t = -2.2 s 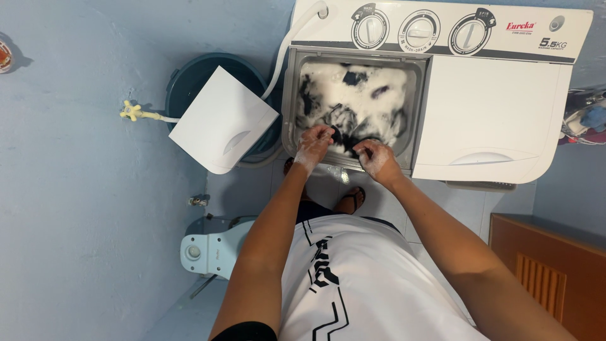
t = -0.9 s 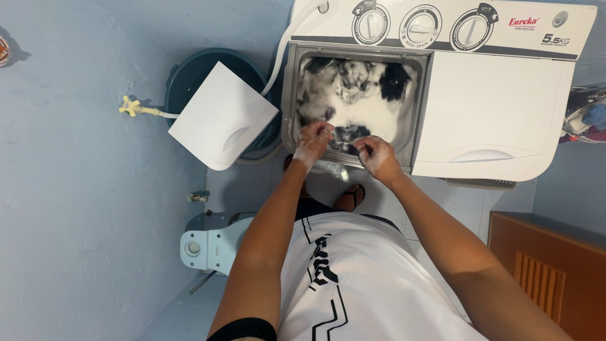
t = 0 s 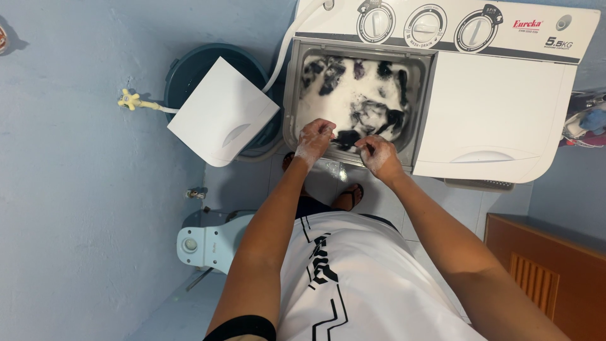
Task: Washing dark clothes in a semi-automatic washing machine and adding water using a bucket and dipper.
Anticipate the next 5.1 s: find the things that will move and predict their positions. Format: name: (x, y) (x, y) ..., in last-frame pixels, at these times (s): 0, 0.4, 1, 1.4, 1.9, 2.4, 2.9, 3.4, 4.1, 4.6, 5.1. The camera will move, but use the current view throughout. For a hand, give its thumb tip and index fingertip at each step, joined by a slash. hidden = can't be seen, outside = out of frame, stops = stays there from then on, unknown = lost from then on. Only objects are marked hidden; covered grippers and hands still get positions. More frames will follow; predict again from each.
bunch of dark soapy clothes: (360, 104) (360, 104) (355, 92) (354, 96) (346, 99) (351, 93) (359, 89) (366, 63) (364, 91) stops
left hand: (330, 127)/(333, 127) (335, 132)/(335, 131) (336, 127)/(336, 125) (331, 124)/(332, 119) (333, 152)/(330, 146) (330, 155)/(330, 144) (332, 113)/(342, 95) (333, 142)/(333, 137) stops
right hand: (363, 148)/(358, 144) (372, 132)/(368, 128) (351, 138)/(360, 114) (384, 141)/(382, 127) (362, 152)/(353, 129) (358, 123)/(363, 119) (382, 115)/(397, 93) (378, 140)/(379, 128) (376, 145)/(375, 141) (383, 144)/(381, 140) (383, 146)/(379, 143)

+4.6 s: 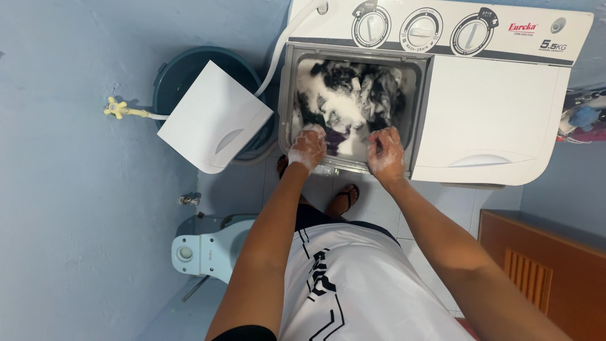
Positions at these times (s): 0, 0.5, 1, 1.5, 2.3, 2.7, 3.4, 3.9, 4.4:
left hand: (322, 139)/(322, 135) (323, 140)/(323, 133) (324, 140)/(323, 133) (321, 139)/(323, 134) (321, 141)/(322, 133) (321, 139)/(322, 134) (321, 139)/(322, 134) (322, 138)/(323, 133) (333, 132)/(326, 116)
right hand: (376, 143)/(373, 140) (375, 145)/(372, 143) (374, 145)/(371, 142) (373, 143)/(371, 141) (374, 149)/(370, 149) (378, 147)/(370, 150) (376, 147)/(370, 150) (377, 147)/(370, 148) (366, 128)/(361, 115)

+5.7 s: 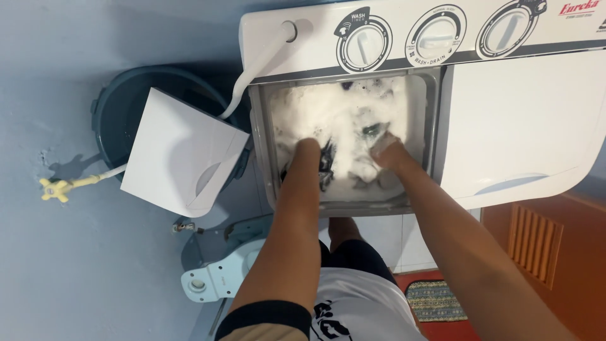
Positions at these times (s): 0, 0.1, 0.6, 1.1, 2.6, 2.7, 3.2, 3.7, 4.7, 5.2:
bunch of dark soapy clothes: (346, 150) (346, 154) (365, 153) (345, 159) (340, 149) stops
yellow faucet handle: (54, 189) (54, 189) (54, 189) (54, 189) (54, 189) (54, 189) (54, 189) (54, 189) (44, 199) (75, 200)
left hand: (317, 140)/(316, 127) (319, 140)/(315, 132) (325, 182)/(319, 156) (322, 177)/(320, 168) (316, 175)/(315, 168) (312, 176)/(311, 173) (300, 181)/(299, 167) (71, 202)/(54, 204) (54, 213)/(25, 202) (201, 182)/(190, 167)
right hand: (373, 153)/(383, 153) (372, 157)/(382, 154) (389, 154)/(395, 129) (373, 142)/(375, 134) (371, 173)/(368, 167) (369, 174)/(371, 171) (330, 160)/(327, 151) (283, 159)/(276, 152) (234, 171)/(227, 165) (311, 194)/(302, 188)

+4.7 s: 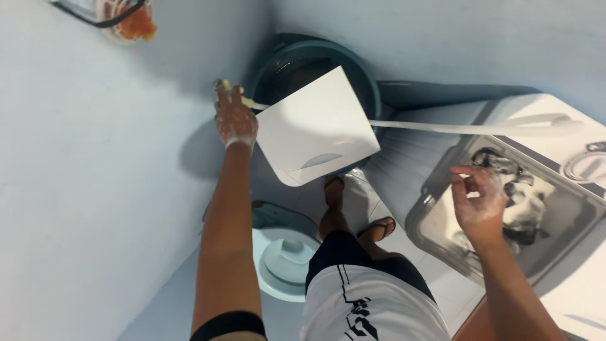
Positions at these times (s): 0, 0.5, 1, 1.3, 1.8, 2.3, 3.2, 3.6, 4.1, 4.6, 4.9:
white washer lid: (317, 127) (317, 127) (317, 127) (317, 127) (317, 127) (317, 127) (339, 133) (333, 138) (344, 140) (433, 197) (473, 226)
yellow faucet handle: (228, 92) (259, 105) stops
left hand: (245, 109)/(236, 87) (420, 167)/(425, 151) (477, 241)/(480, 234) (463, 243)/(462, 233) (572, 258)/(570, 241) (461, 242)/(463, 228) (299, 169)/(285, 162) (296, 170)/(282, 164) (299, 178)/(287, 170) (366, 206)/(343, 184) (413, 218)/(393, 190)
right hand: (458, 176)/(456, 168) (482, 229)/(476, 220) (548, 286)/(537, 271) (539, 282)/(530, 270) (601, 263)/(590, 255) (494, 250)/(497, 243) (394, 134)/(395, 121) (380, 126)/(384, 116) (399, 141)/(407, 128) (524, 256)/(534, 231) (545, 275)/(545, 260)

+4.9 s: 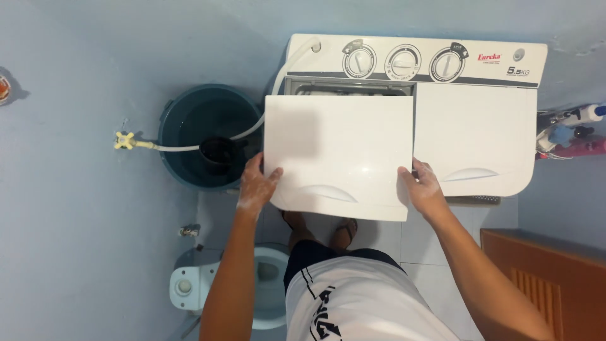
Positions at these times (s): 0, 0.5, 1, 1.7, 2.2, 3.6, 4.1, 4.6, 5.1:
white washer lid: (339, 156) (351, 136) (350, 121) (353, 125) (354, 124) (325, 132) stops
black plastic dipper: (217, 152) (217, 152) (217, 152) (217, 152) (217, 152) (217, 152) (217, 152) (217, 152) (209, 142)
left hand: (280, 168)/(260, 153) (294, 145)/(276, 132) (290, 124)/(273, 113) (312, 176)/(304, 148) (317, 176)/(305, 144) (261, 177)/(260, 174) (263, 157)/(267, 153) (257, 164)/(265, 160) (233, 157)/(242, 157)
right hand: (399, 167)/(403, 157) (414, 142)/(416, 138) (411, 125)/(416, 116) (422, 122)/(423, 114) (416, 137)/(426, 125) (304, 167)/(296, 163) (266, 142)/(261, 139) (281, 153)/(278, 150) (274, 153)/(269, 151)

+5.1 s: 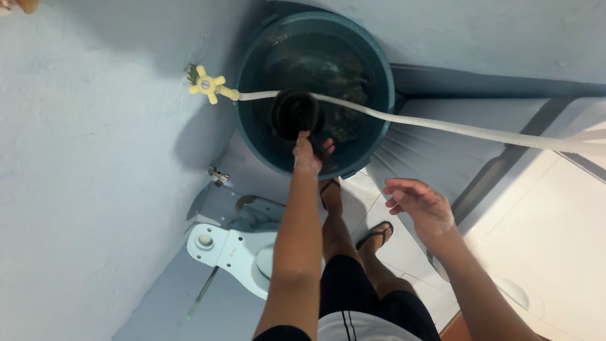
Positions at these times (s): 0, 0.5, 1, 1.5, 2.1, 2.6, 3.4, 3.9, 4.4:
black plastic dipper: (296, 114) (298, 58) (337, 74) (325, 159) (350, 231) (359, 240) (312, 196) (276, 108) (319, 118)
left hand: (305, 130)/(313, 131) (307, 97)/(297, 95) (327, 99)/(321, 105) (317, 166)/(318, 177) (344, 230)/(342, 230) (345, 236)/(347, 234) (302, 194)/(295, 189) (278, 125)/(270, 119) (304, 131)/(298, 134)
right hand: (398, 195)/(389, 185) (394, 196)/(384, 188) (366, 220)/(357, 213) (349, 227)/(341, 224) (334, 227)/(336, 222) (332, 233)/(338, 218) (342, 209)/(348, 214) (358, 226)/(354, 221) (351, 226)/(348, 220)

